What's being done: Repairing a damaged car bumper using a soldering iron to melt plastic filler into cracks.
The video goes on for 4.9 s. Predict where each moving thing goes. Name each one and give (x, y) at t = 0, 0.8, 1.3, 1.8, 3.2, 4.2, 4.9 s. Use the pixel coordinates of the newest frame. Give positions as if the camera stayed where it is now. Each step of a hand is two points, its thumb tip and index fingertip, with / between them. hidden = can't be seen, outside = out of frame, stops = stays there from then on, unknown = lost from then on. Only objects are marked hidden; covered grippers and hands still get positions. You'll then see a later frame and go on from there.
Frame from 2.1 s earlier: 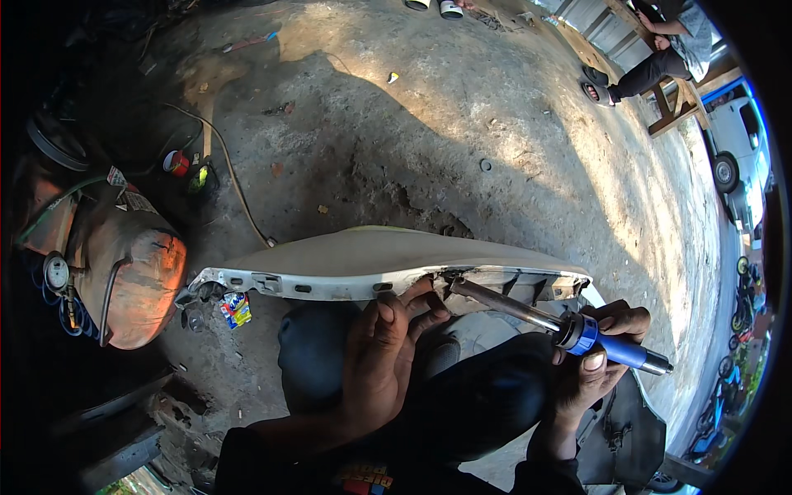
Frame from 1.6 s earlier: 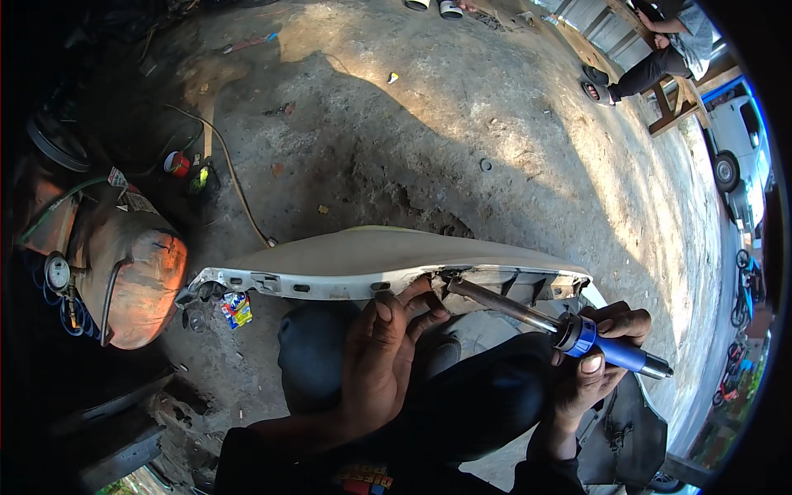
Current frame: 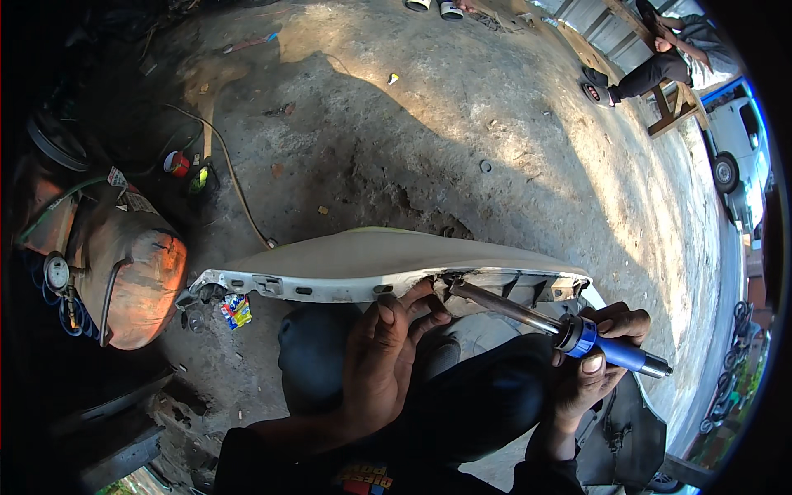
blue-handled soldering iron: (569, 333) (570, 326) (559, 339) (546, 315) (545, 310) (546, 314) (541, 318)
left hand: (373, 319)/(423, 282) (375, 319)/(415, 303) (360, 317)/(411, 283) (340, 314)/(400, 280) stops
right hand: (595, 360)/(602, 325) (601, 354)/(605, 315) (588, 366)/(591, 334) (580, 328)/(575, 307) (584, 318)/(574, 301) (581, 324)/(573, 304) (578, 328)/(571, 307)

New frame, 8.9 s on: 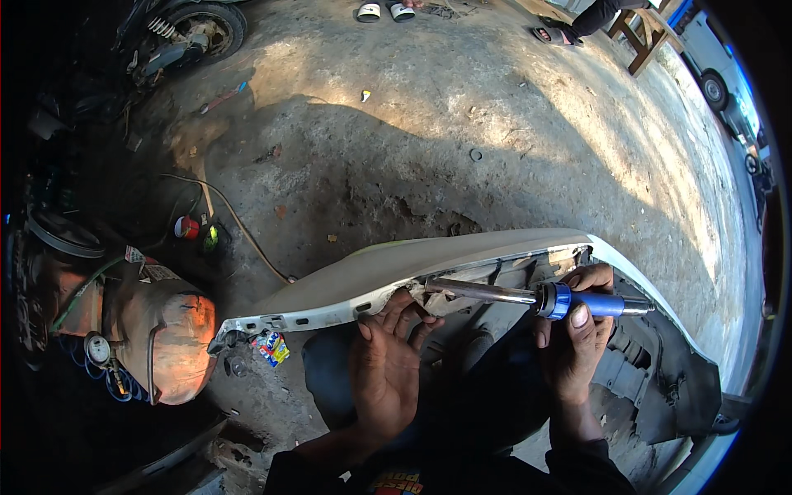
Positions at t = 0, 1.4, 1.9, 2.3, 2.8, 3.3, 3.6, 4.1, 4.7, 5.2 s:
blue-handled soldering iron: (544, 299) (545, 298) (671, 266) (655, 382) (566, 435) (535, 441) (547, 440) stops
short thin piece of wire: hidden hidden hidden hidden hidden hidden (552, 412) (540, 385) (586, 343) (573, 350)
left hand: (347, 334)/(395, 295) (343, 337)/(393, 296) (392, 339)/(406, 289) (439, 335)/(439, 292) (393, 288)/(415, 247) (424, 253)/(402, 219) (413, 257)/(389, 219) (399, 305)/(391, 270) (511, 414)/(516, 379) (570, 346)/(558, 368)
right hand: (579, 309)/(577, 285) (579, 310)/(576, 286) (688, 296)/(676, 269) (657, 391)/(651, 389) (571, 426)/(567, 432) (530, 436)/(542, 440) (548, 411)/(556, 413) (541, 391)/(545, 390) (595, 353)/(597, 341) (583, 356)/(598, 343)

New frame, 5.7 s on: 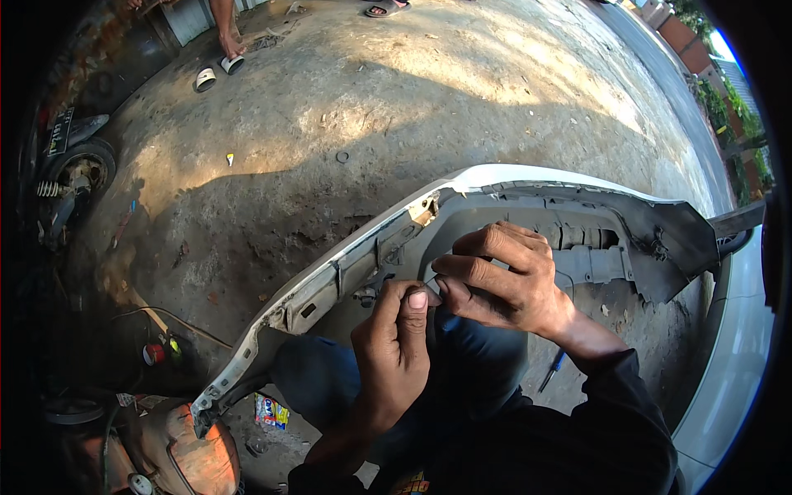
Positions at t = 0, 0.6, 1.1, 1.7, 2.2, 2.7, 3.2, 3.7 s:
short thin piece of wire: (432, 283) (441, 295) (418, 317) (381, 344) hidden hidden hidden hidden
left hand: (420, 296)/(428, 299) (437, 312)/(437, 294) (405, 325)/(411, 305) (368, 360)/(376, 331) (351, 382)/(353, 358) outside (323, 469)/(311, 466) (335, 405)/(329, 401)
right hand: (449, 282)/(449, 266) (440, 286)/(445, 272) (544, 245)/(540, 242) (489, 359)/(494, 338) (501, 347)/(499, 325) (472, 329)/(462, 311) (459, 324)/(448, 311) (471, 319)/(462, 300)

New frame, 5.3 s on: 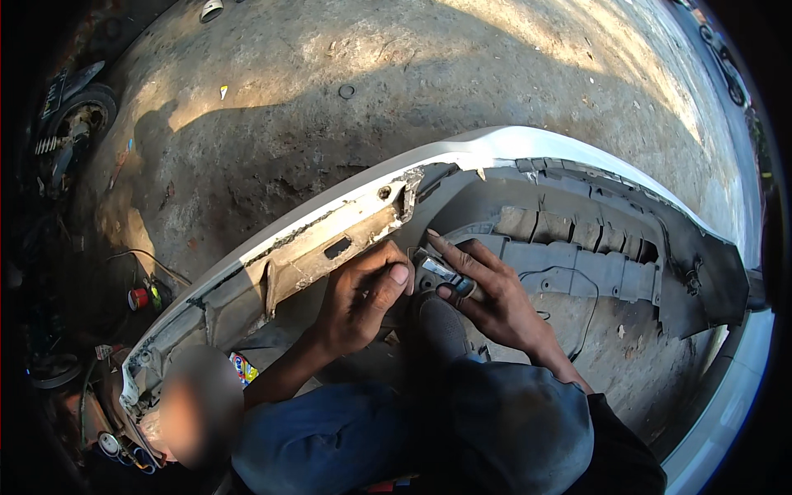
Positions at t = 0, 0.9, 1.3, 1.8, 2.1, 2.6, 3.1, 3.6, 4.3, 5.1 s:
metal pliers with dark handles: (445, 276) (432, 282) (426, 280) (427, 284) (429, 281) (434, 284) (432, 288) (422, 285) (437, 277) (436, 291)
short thin piece of wire: (410, 259) hidden hidden hidden hidden hidden hidden hidden hidden (417, 288)
left hand: (402, 268)/(404, 289) (396, 284)/(388, 290) (407, 291)/(402, 290) (409, 296)/(405, 291) (413, 298)/(409, 291) (412, 294)/(407, 287) (423, 282)/(425, 273) (417, 277)/(411, 277) (421, 278)/(417, 248) (413, 296)/(417, 281)
right hand: (446, 296)/(435, 235) (422, 310)/(415, 257) (416, 312)/(408, 271) (418, 313)/(408, 265) (422, 308)/(415, 259) (427, 301)/(424, 270) (426, 303)/(430, 286) (422, 301)/(427, 284) (425, 315)/(439, 316) (451, 300)/(453, 283)

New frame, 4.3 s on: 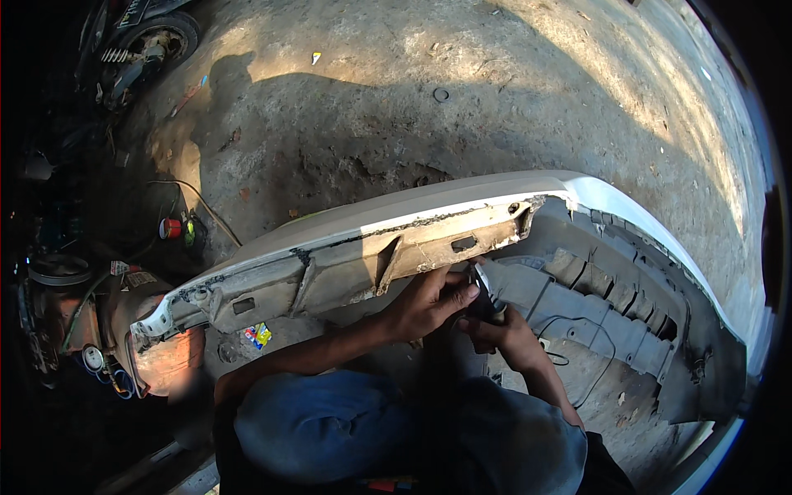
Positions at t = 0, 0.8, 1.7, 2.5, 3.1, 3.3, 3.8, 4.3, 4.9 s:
metal pliers with dark handles: (486, 295) (481, 308) (491, 312) (477, 324) (511, 306) (505, 304) (512, 303) (507, 303) (497, 310)
short thin piece of wire: hidden (467, 299) (475, 297) (477, 292) (478, 287) (475, 286) (481, 286) (479, 287) (467, 298)
left hand: (477, 291)/(479, 262) (464, 306)/(472, 293) (475, 309)/(483, 287) (474, 288)/(465, 290) (472, 282)/(464, 287) (470, 284)/(462, 289) (475, 302)/(473, 288) (469, 289)/(468, 281) (458, 305)/(454, 300)
right hand: (466, 327)/(477, 331) (492, 319)/(498, 304) (493, 326)/(505, 313) (484, 340)/(484, 308) (528, 334)/(518, 266) (518, 326)/(508, 269) (527, 322)/(515, 271) (525, 334)/(512, 274) (530, 327)/(506, 281)

